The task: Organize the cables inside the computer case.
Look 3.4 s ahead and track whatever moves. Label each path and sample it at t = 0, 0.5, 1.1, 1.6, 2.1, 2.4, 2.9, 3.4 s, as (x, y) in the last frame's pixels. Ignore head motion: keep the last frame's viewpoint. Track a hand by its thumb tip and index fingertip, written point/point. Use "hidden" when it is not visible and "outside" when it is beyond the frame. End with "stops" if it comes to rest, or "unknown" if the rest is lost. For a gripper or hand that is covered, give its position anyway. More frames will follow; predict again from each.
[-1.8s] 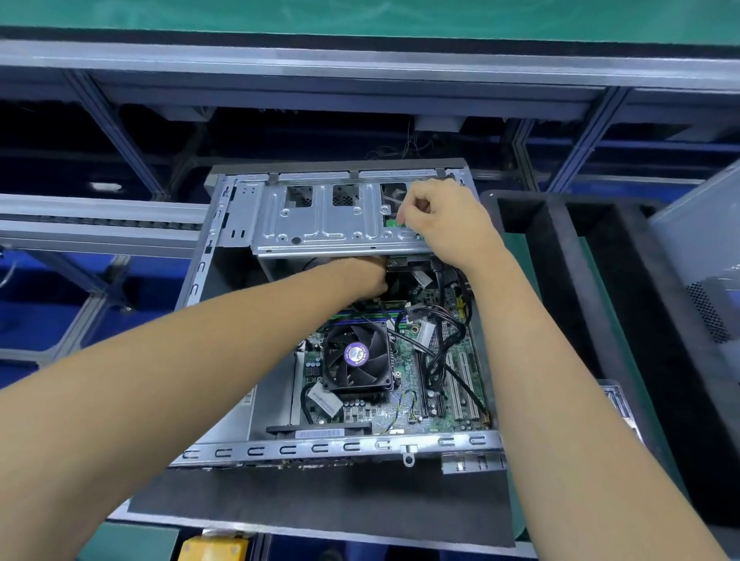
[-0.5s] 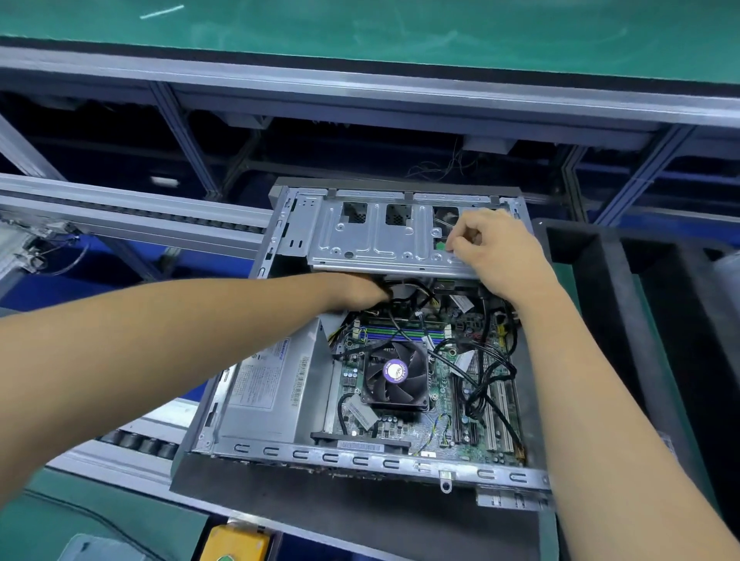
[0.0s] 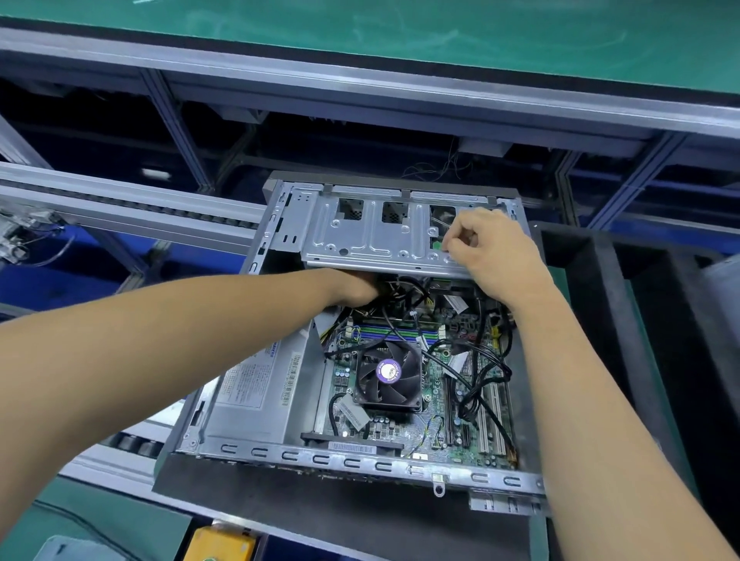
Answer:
black and yellow power cable bundle: (393, 294) (393, 294) (385, 294) (354, 309) (372, 302) (374, 294) (386, 299) (408, 292)
black data cable bundle: (476, 372) (476, 372) (476, 372) (470, 380) (464, 388) (460, 379) stops
left hand: (372, 288)/(366, 282) (391, 295)/(379, 286) (350, 296)/(367, 295) (351, 305)/(346, 311) (363, 319)/(355, 307) (361, 305)/(361, 300) (361, 313)/(369, 309) (400, 298)/(374, 306)
right hand: (456, 241)/(448, 248) (456, 240)/(448, 248) (441, 243)/(437, 250) (363, 296)/(372, 300) (387, 321)/(399, 314) (408, 315)/(418, 316) (434, 334)/(437, 343) (437, 351)/(444, 355)

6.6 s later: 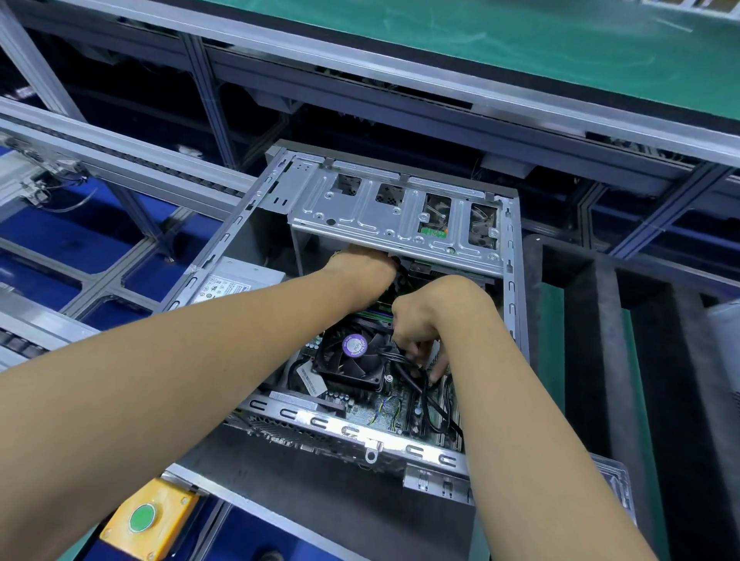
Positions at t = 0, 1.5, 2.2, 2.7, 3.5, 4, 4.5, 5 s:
black and yellow power cable bundle: (401, 281) (394, 279) (397, 281) (399, 282) (401, 281) (345, 268) stops
black data cable bundle: (416, 372) (416, 373) (417, 373) (417, 373) (412, 374) (374, 400) hidden hidden
left hand: (369, 277)/(381, 266) (352, 262)/(377, 241) (360, 272)/(373, 267) (362, 279)/(374, 271) (376, 278)/(376, 274) (307, 287)/(303, 237) outside outside
right hand: (417, 347)/(415, 358) (417, 352)/(412, 352) (415, 353)/(404, 342) (416, 352)/(407, 351) (416, 354)/(395, 328) (359, 327)/(344, 272) outside outside

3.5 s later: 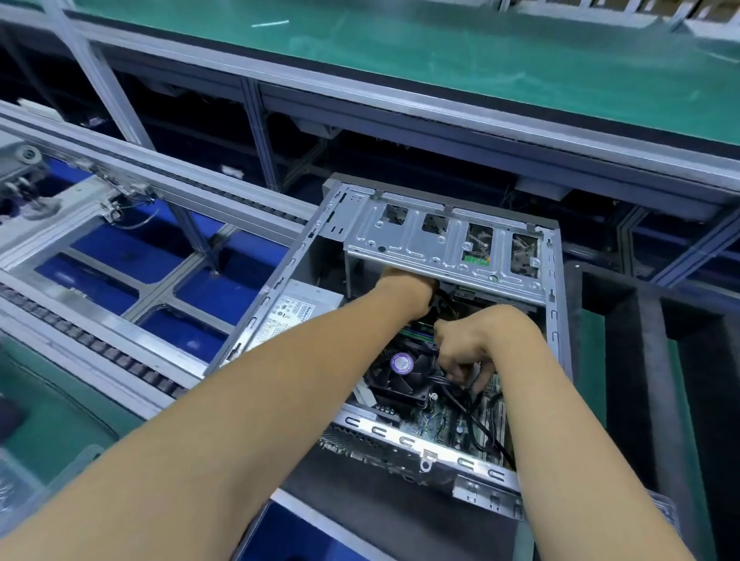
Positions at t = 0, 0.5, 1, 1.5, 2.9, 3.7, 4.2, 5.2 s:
black and yellow power cable bundle: (442, 303) (394, 291) (394, 291) (394, 291) (394, 291) (394, 291) (387, 288) (400, 302)
black data cable bundle: (460, 393) (437, 413) hidden hidden hidden (395, 372) hidden hidden
thin black cable tie: hidden hidden hidden hidden hidden (215, 258) (388, 298) (401, 302)
left hand: (419, 300)/(418, 296) (369, 310)/(363, 265) outside outside outside (185, 247)/(189, 254) (357, 280)/(356, 273) (384, 293)/(387, 314)
right hand: (458, 374)/(436, 348) (409, 346)/(394, 295) outside outside outside (261, 278)/(243, 291) (429, 316)/(427, 336) (419, 300)/(419, 319)

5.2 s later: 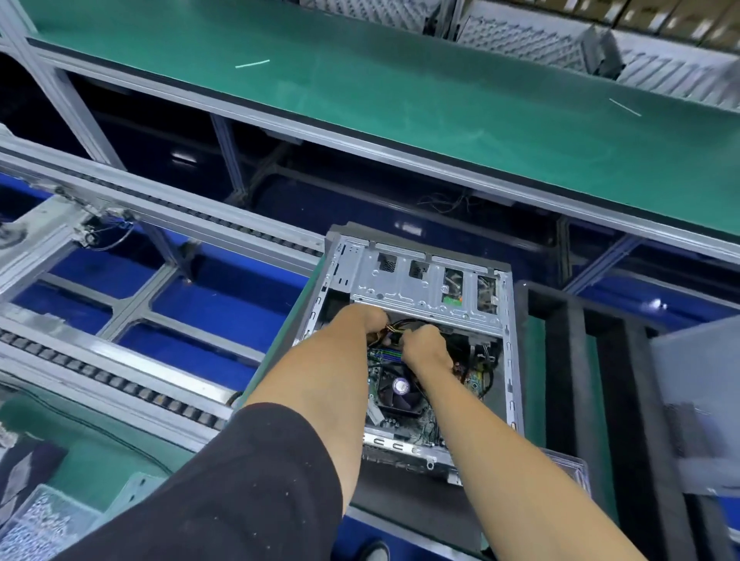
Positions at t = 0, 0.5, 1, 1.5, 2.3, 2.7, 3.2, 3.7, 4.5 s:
left hand: (382, 328)/(385, 343) (381, 324)/(377, 340) (382, 319)/(379, 329) (386, 319)/(379, 329) (392, 335)/(386, 338) (390, 326)/(389, 326) (388, 329)/(386, 327) (396, 328)/(400, 322) (394, 336)/(394, 338)
right hand: (411, 333)/(410, 347) (418, 338)/(411, 342) (415, 342)/(412, 347) (419, 344)/(415, 347) (409, 340)/(409, 344) (399, 336)/(403, 333) (403, 340)/(403, 337) (404, 342)/(417, 327) (400, 335)/(417, 318)

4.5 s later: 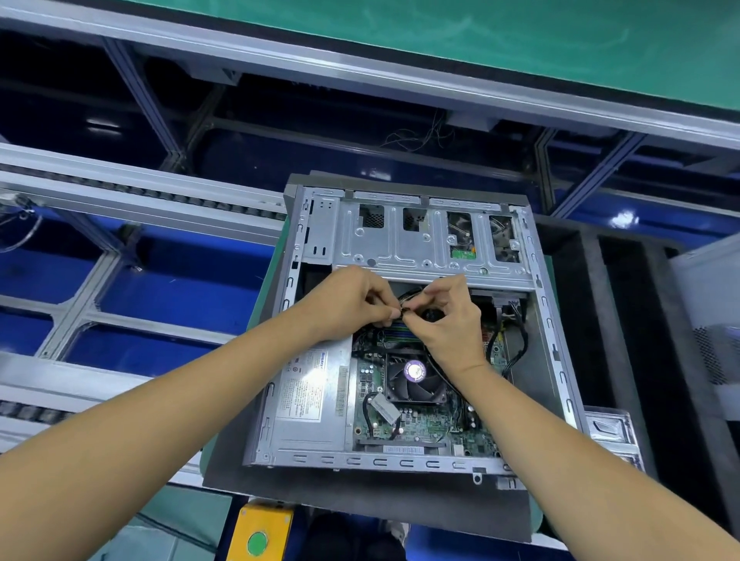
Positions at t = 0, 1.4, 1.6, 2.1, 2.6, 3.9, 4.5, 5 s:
black and yellow power cable bundle: (406, 301) (406, 303) (407, 303) (405, 301) (405, 300) (391, 302) stops
thin black cable tie: (402, 310) (400, 316) (401, 315) (401, 311) (401, 309) (393, 313) stops
left hand: (398, 312)/(397, 314) (395, 317)/(394, 319) (395, 317)/(395, 318) (392, 318)/(394, 320) (394, 306)/(397, 309) (357, 297)/(353, 315) (351, 294)/(355, 320) (342, 295)/(345, 314)
right hand: (405, 309)/(427, 285) (404, 317)/(416, 294) (403, 318)/(417, 296) (404, 314)/(407, 301) (409, 315)/(411, 312) (414, 317)/(408, 321) (403, 320)/(400, 321) (433, 308)/(408, 316)

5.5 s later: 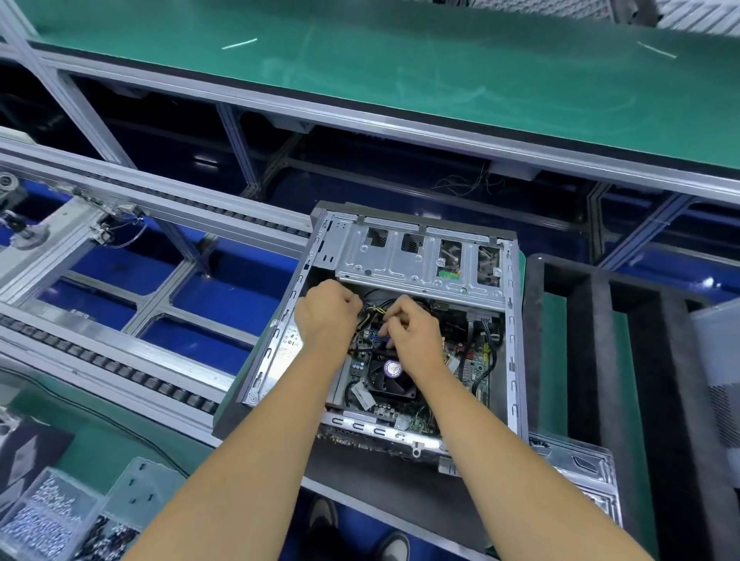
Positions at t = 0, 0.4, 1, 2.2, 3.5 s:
thin black cable tie: (373, 315) (394, 306) (391, 312) (382, 316) (381, 314)
left hand: (350, 298)/(349, 318) (385, 305)/(381, 300) (382, 310)/(385, 311) (377, 313)/(384, 313) (379, 315)/(376, 302)
right hand: (395, 324)/(386, 324) (399, 319)/(399, 321) (402, 318)/(397, 314) (387, 317)/(393, 300) (384, 318)/(391, 301)

